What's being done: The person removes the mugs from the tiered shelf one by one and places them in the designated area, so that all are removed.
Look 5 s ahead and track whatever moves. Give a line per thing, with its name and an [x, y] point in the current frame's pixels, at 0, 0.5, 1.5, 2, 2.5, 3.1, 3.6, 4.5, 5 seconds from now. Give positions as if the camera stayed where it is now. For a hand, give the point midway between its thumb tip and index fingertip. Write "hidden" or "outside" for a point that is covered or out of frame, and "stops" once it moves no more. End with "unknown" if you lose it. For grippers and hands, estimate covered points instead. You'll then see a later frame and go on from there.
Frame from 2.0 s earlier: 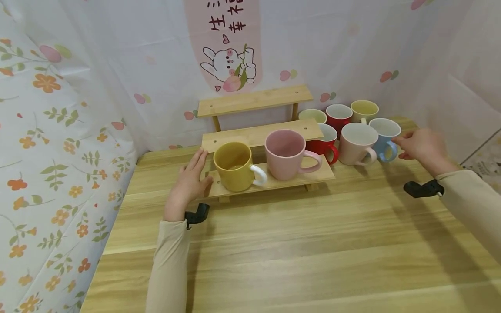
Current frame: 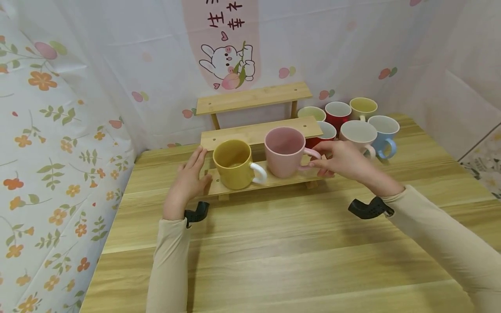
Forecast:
large pink mug: [284, 152] [286, 153] [350, 161] [367, 164] [354, 166] [349, 166] stops
right hand: [313, 163] [313, 163] [377, 173] [391, 177] [377, 175] [369, 177] [368, 181] [359, 172] [319, 173]

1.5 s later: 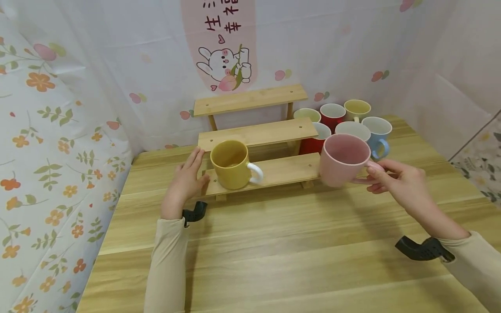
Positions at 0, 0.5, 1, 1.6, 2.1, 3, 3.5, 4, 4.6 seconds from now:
large pink mug: [343, 160] [359, 162] [347, 165] [342, 165] stops
right hand: [370, 172] [383, 176] [370, 174] [363, 177] [362, 180] [353, 172] [314, 172] [280, 175] [252, 173]

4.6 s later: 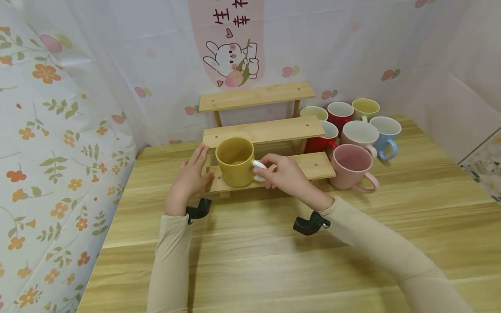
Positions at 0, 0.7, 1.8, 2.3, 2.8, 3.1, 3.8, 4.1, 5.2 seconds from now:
mustard yellow mug with white handle: [236, 161] [240, 163] [284, 155] [322, 146] [366, 139] [391, 137] [414, 146] [406, 156] [389, 161]
right hand: [258, 171] [262, 170] [307, 164] [348, 159] [392, 153] [415, 153] [438, 163] [429, 171] [403, 176]

